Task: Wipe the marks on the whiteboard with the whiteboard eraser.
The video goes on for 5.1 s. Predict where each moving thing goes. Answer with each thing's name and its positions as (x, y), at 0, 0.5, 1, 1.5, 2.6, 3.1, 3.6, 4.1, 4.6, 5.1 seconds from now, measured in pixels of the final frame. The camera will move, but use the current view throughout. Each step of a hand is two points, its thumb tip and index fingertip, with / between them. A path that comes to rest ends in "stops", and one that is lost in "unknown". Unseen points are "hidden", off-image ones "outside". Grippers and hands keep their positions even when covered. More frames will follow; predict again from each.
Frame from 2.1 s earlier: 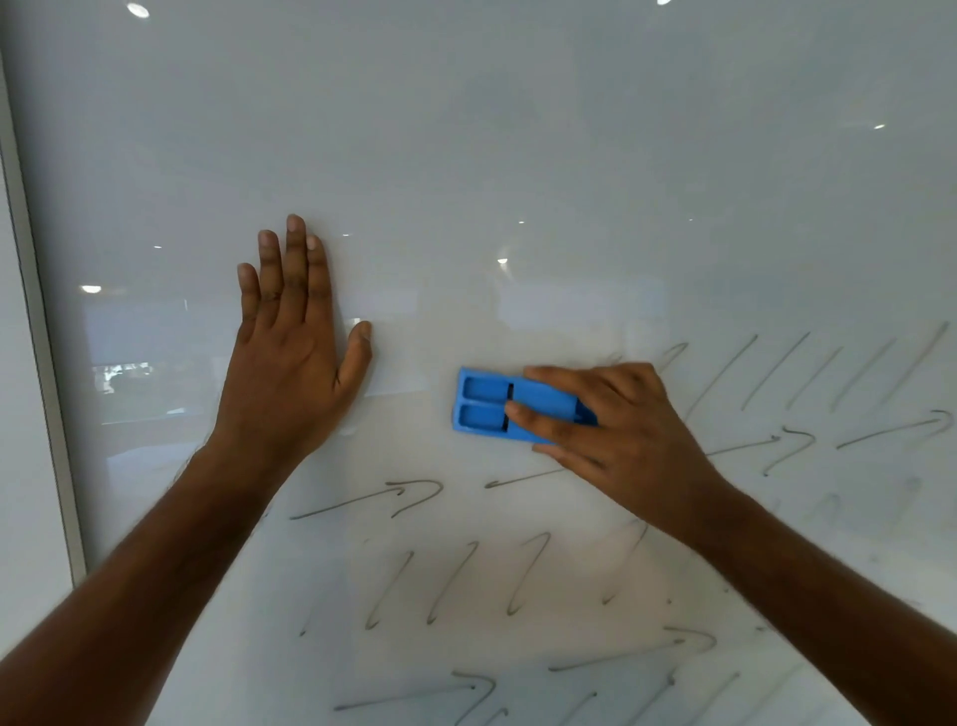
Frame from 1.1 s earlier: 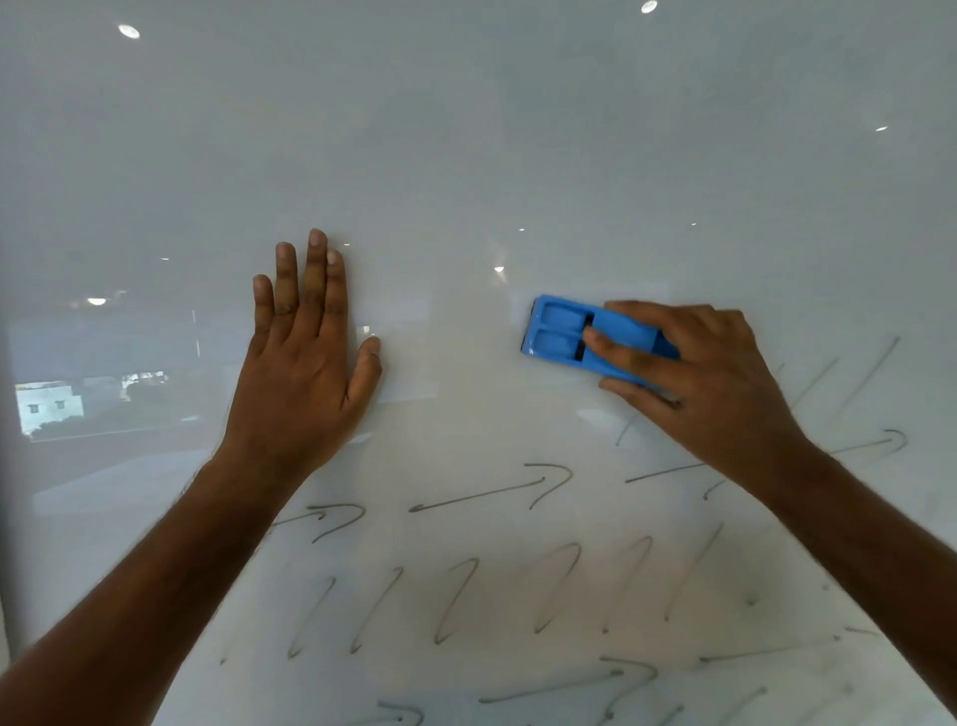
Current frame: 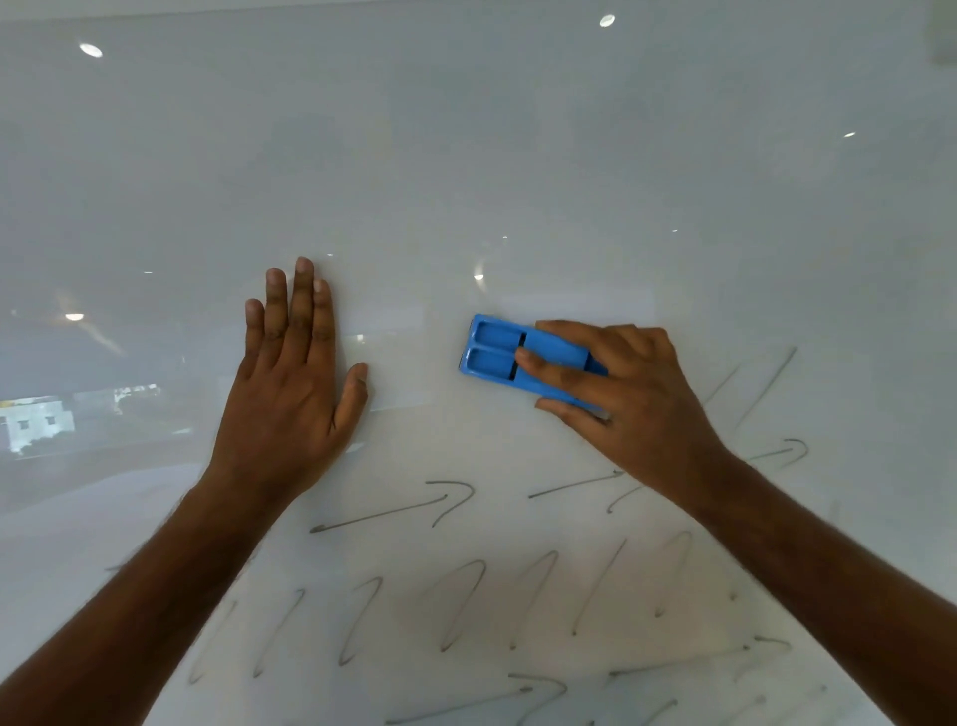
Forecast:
blue whiteboard eraser: (532, 362) (609, 355) (597, 448) (619, 370) (732, 380) (737, 410) (792, 329) (816, 413) (745, 481) (700, 431)
left hand: (355, 361)/(311, 278) (388, 367)/(343, 282) (428, 362)/(378, 282) (479, 370)/(421, 286) (511, 355)/(462, 270) (517, 359)/(465, 274) (522, 362)/(470, 280) stops
right hand: (547, 395)/(530, 344) (623, 380)/(607, 332) (619, 470)/(591, 437) (634, 412)/(618, 370) (752, 402)/(730, 367) (763, 435)/(740, 398) (796, 362)/(816, 291) (824, 433)/(831, 371) (770, 503)/(745, 449) (725, 469)/(709, 410)

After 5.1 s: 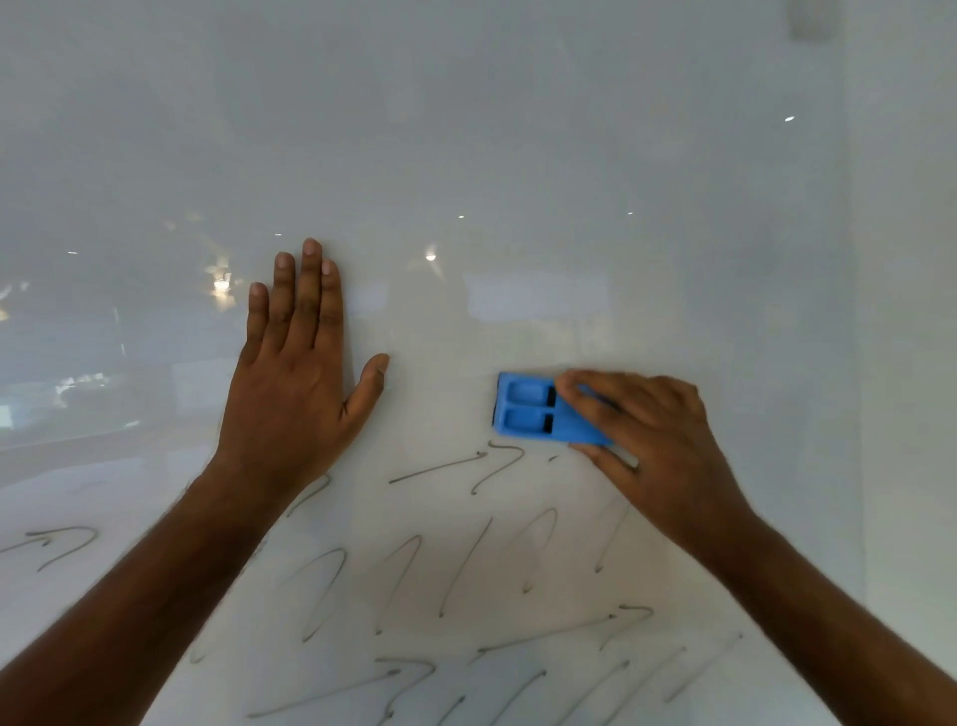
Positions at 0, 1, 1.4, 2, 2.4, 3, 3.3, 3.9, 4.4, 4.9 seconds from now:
blue whiteboard eraser: (561, 410) (540, 465) (461, 458) (411, 442) (442, 497) (336, 521) (343, 435) (356, 448) (241, 543) (162, 494)
left hand: (377, 350)/(317, 261) (348, 374)/(291, 276) (335, 381)/(284, 286) (323, 390)/(280, 298) (239, 397)/(205, 299) (78, 368)/(9, 264) (81, 365)/(4, 268) (76, 370)/(0, 275) (68, 381)/(13, 283) (52, 393)/(16, 296)
right hand: (584, 447)/(567, 389) (569, 476)/(540, 425) (496, 488)/(469, 436) (433, 477)/(411, 419) (470, 508)/(440, 455) (383, 531)/(332, 487) (367, 461)/(347, 405) (379, 477)/(362, 417) (283, 553)/(238, 509) (193, 522)/(158, 463)

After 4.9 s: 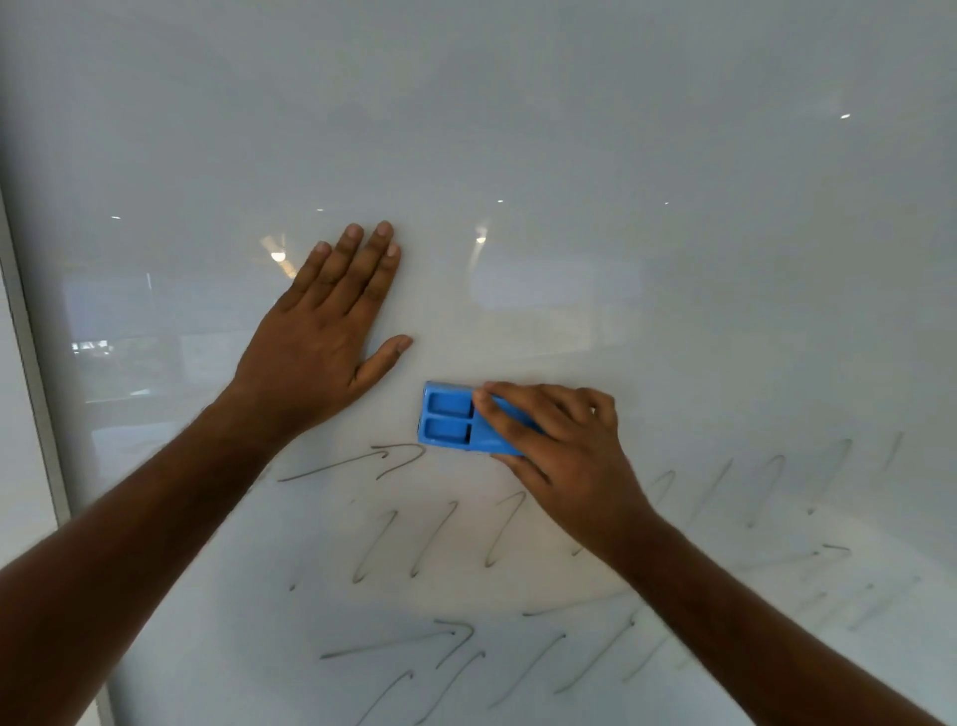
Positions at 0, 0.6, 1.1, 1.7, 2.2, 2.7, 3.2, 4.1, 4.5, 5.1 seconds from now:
blue whiteboard eraser: (484, 419) (484, 396) (484, 437) (437, 474) (351, 490) (309, 475) (360, 475) (359, 489) (374, 597) (426, 550)
left hand: (399, 327)/(381, 241) (307, 343)/(283, 260) (273, 344)/(219, 265) (260, 360)/(202, 284) (226, 362)/(194, 295) (216, 370)/(190, 305) (215, 374)/(189, 307) (216, 381)/(185, 312) (218, 386)/(184, 317) (239, 407)/(185, 337)
right hand: (503, 445)/(489, 391) (504, 423)/(495, 363) (503, 453)/(485, 399) (469, 478)/(437, 436) (399, 498)/(346, 461) (347, 487)/(306, 449) (398, 481)/(355, 443) (388, 503)/(351, 460) (416, 591)/(362, 571) (466, 558)/(425, 521)

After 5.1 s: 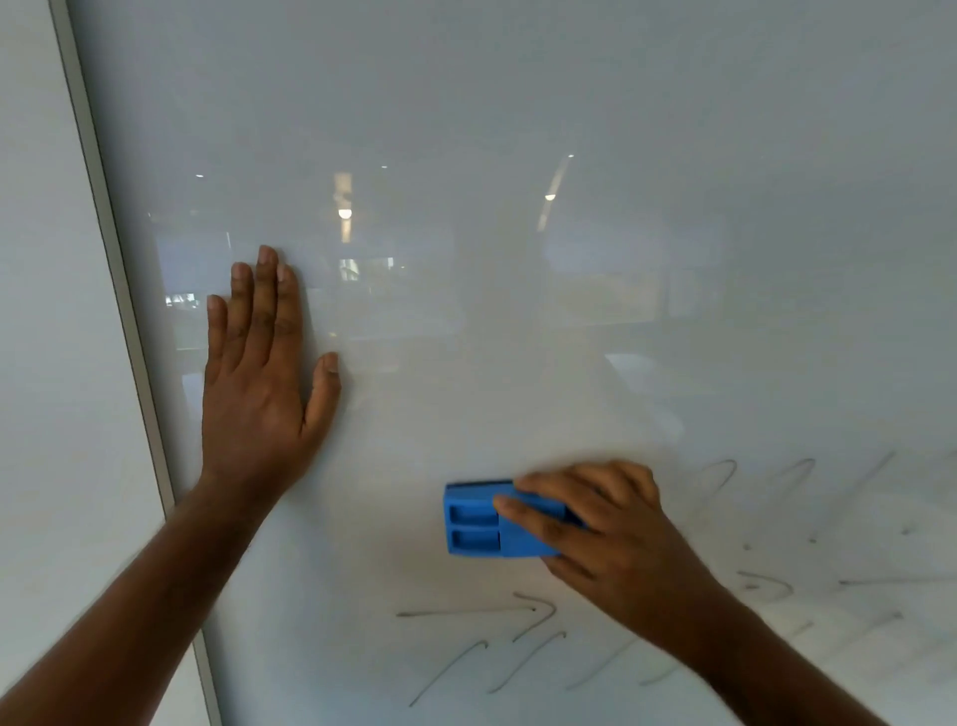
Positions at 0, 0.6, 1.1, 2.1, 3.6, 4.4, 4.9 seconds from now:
blue whiteboard eraser: (514, 519) (538, 477) (642, 471) (703, 422) (827, 436) (835, 465) (927, 461)
left hand: (323, 352)/(270, 273) (410, 346)/(363, 260) (440, 324)/(387, 233) (588, 308)/(536, 209) (681, 330)/(637, 231) (732, 343)/(694, 243) (776, 345)/(740, 245)
right hand: (556, 532)/(515, 489) (567, 507)/(540, 456) (670, 488)/(641, 435) (729, 439)/(714, 382) (843, 472)/(828, 406) (860, 510)/(843, 446) (946, 493)/(936, 429)

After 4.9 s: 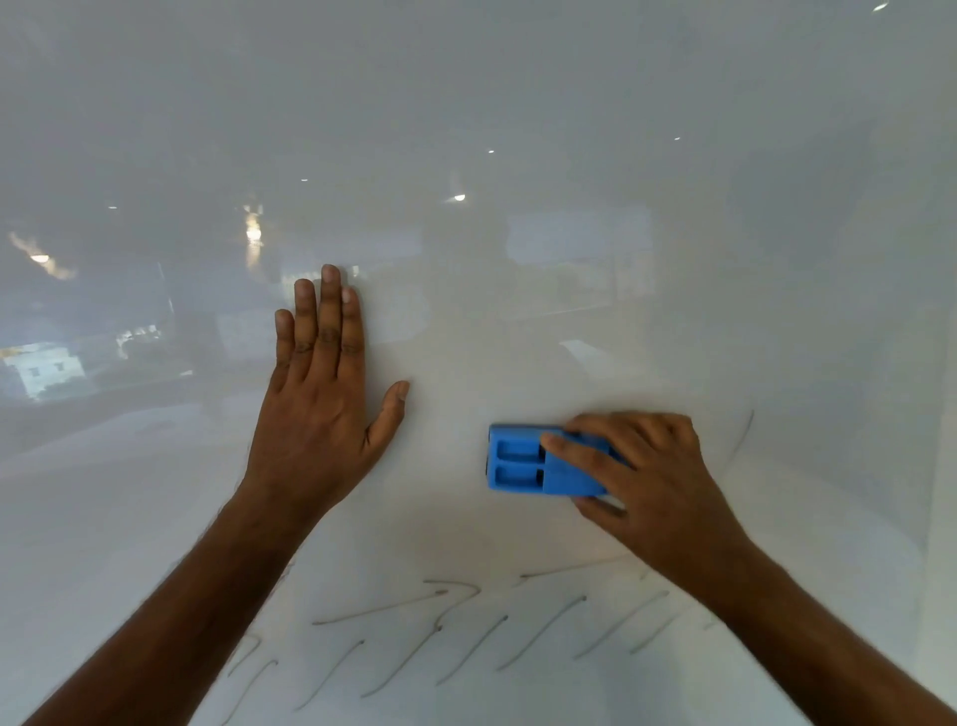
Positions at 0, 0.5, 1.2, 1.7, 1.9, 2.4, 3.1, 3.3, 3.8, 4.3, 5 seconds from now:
blue whiteboard eraser: (555, 461) (552, 549) (541, 551) (576, 461) (588, 536) (652, 421) (737, 383) (683, 461) (714, 474) (700, 568) (689, 581)
left hand: (399, 372)/(338, 284) (434, 378)/(373, 289) (431, 394)/(382, 308) (461, 382)/(410, 296) (466, 379)/(413, 293) (505, 369)/(453, 281) (521, 370)/(468, 283) (522, 369)/(469, 283) (524, 371)/(470, 288) (526, 370)/(467, 291) (505, 381)/(466, 298)
right hand: (579, 488)/(552, 432) (588, 555)/(546, 521) (571, 563)/(527, 534) (602, 499)/(572, 441) (630, 553)/(589, 514) (670, 454)/(655, 393) (739, 416)/(746, 359) (710, 494)/(691, 447) (730, 509)/(728, 449) (728, 577)/(704, 531) (716, 594)/(684, 560)

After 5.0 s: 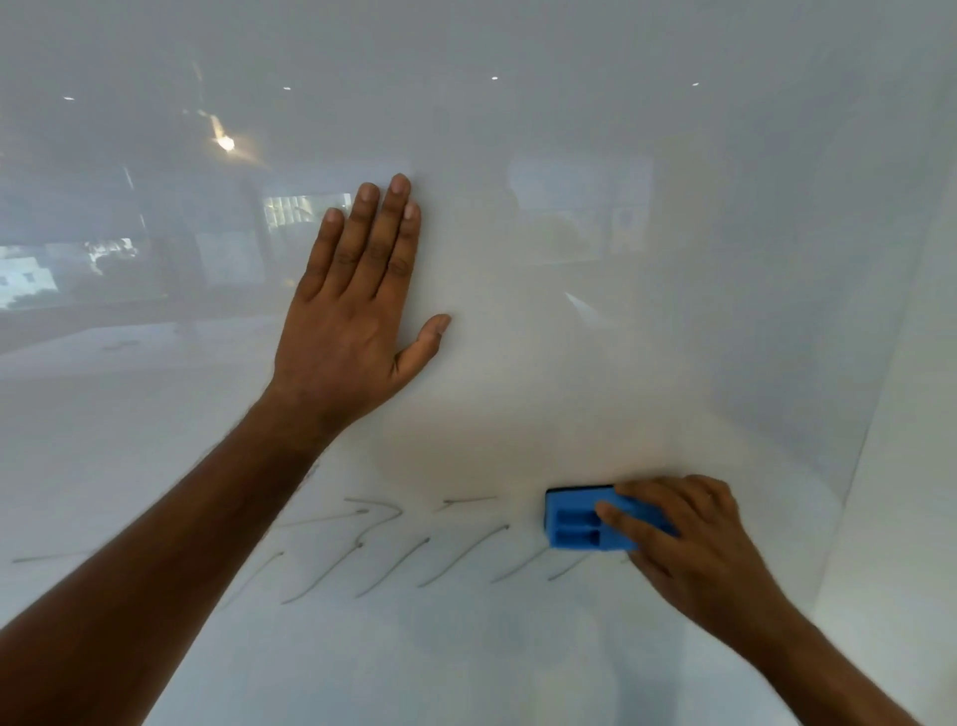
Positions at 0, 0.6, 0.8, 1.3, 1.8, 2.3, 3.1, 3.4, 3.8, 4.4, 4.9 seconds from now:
blue whiteboard eraser: (609, 518) (517, 522) (557, 502) (455, 538) (431, 489) (497, 491) (386, 475) (311, 534) (338, 482) (303, 518) (186, 568)
left hand: (436, 300)/(394, 199) (433, 302)/(392, 205) (432, 302)/(391, 205) (433, 302)/(391, 205) (432, 302)/(391, 208) (342, 320)/(309, 219) (92, 321)/outside (89, 325)/outside (81, 336)/outside (20, 387)/outside outside
right hand: (634, 532)/(605, 497) (548, 539)/(514, 504) (584, 518)/(555, 475) (495, 550)/(455, 520) (453, 515)/(432, 465) (518, 506)/(488, 463) (405, 498)/(374, 453) (346, 552)/(301, 516) (363, 505)/(331, 458) (333, 541)/(290, 494) (233, 585)/(170, 554)

